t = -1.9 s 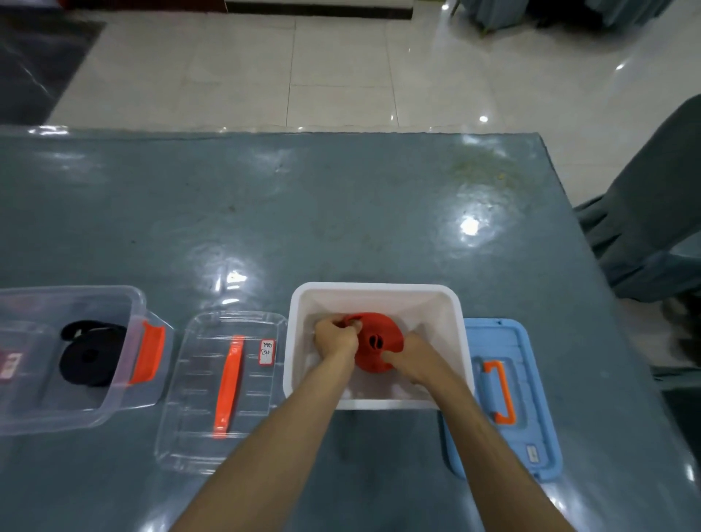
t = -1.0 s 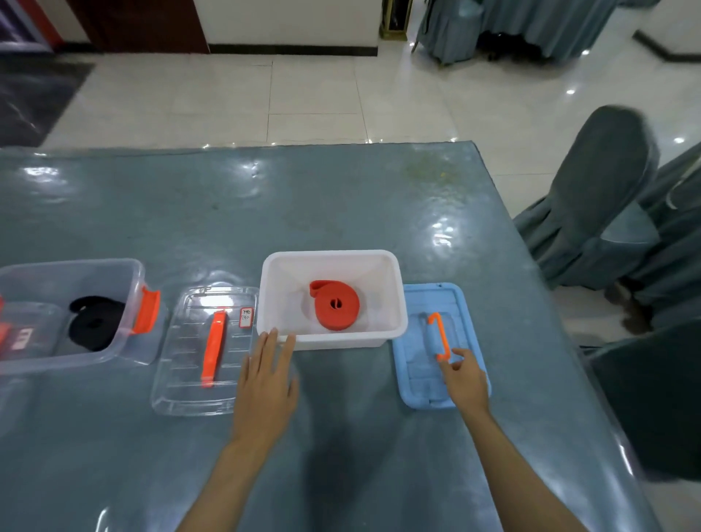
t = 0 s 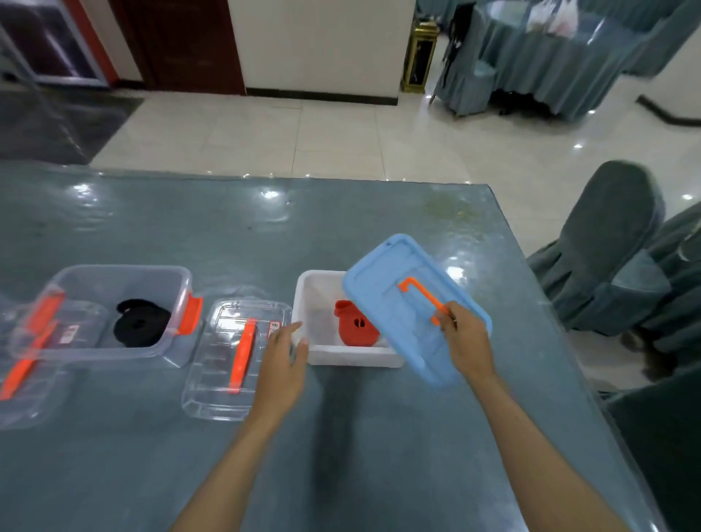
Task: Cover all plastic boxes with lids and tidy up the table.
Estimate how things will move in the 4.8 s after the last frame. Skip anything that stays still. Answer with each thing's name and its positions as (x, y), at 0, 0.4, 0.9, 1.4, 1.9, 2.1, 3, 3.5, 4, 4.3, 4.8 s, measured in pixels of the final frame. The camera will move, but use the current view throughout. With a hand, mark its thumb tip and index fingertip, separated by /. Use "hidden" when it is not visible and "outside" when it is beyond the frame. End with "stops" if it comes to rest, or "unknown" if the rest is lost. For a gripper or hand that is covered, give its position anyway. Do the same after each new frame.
blue lid with orange handle: (416, 309) (359, 312) (360, 315) (364, 309) stops
clear lid with orange handle: (240, 356) (240, 356) (240, 356) (240, 356) (240, 356) (240, 356) (242, 357) (240, 375) (220, 407) (172, 353) (115, 310)
left hand: (303, 341)/(302, 326) (303, 314)/(290, 303) (300, 323)/(294, 301) (273, 360)/(269, 336) (156, 465)/(160, 439) (96, 452)/(105, 426) (29, 417)/(42, 353) (35, 416)/(39, 351) (26, 410)/(23, 349) (15, 380)/(30, 355) (18, 309)/(28, 295)
right hand: (443, 318)/(440, 327) (383, 306)/(387, 311) (413, 314)/(418, 295) (396, 355)/(398, 336) (299, 428)/(298, 419) (247, 424)/(248, 416) (228, 366)/(242, 358) (217, 383)/(233, 385) (189, 425)/(210, 418) (146, 373)/(165, 356) (111, 317)/(120, 298)

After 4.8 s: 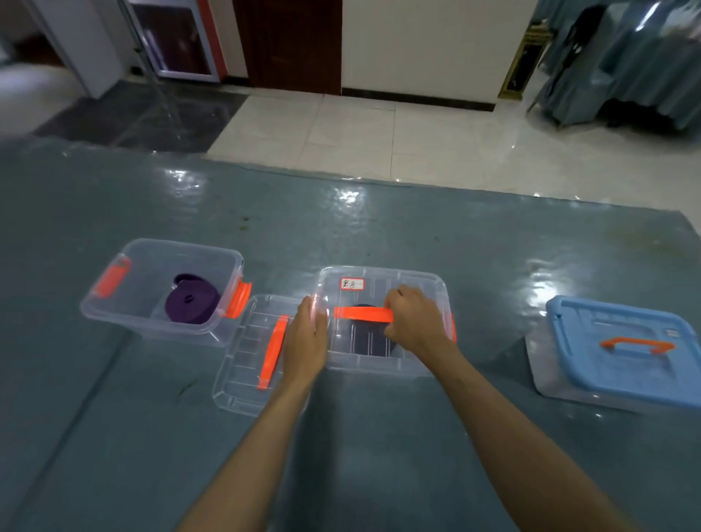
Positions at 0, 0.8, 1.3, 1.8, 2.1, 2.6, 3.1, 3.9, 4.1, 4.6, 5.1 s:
clear lid with orange handle: (269, 353) (269, 353) (269, 353) (269, 353) (269, 353) (269, 353) (276, 354) (248, 434) (239, 414) (187, 297) (182, 287)
left hand: (321, 310)/(316, 295) (319, 314)/(314, 303) (312, 326)/(317, 311) (230, 477)/(234, 458) (170, 490)/(175, 475) (103, 381)/(111, 370) (108, 363)/(118, 330) (116, 368)/(128, 319) (128, 355)/(130, 320) (98, 282)/(107, 270) (99, 289)/(106, 263)
right hand: (392, 326)/(393, 308) (443, 317)/(447, 308) (449, 340)/(443, 322) (382, 464)/(384, 463) (332, 468)/(335, 467) (247, 386)/(252, 381) (262, 357)/(278, 344) (227, 447)/(237, 436) (215, 432)/(231, 410) (173, 311)/(174, 284) (181, 288)/(173, 279)

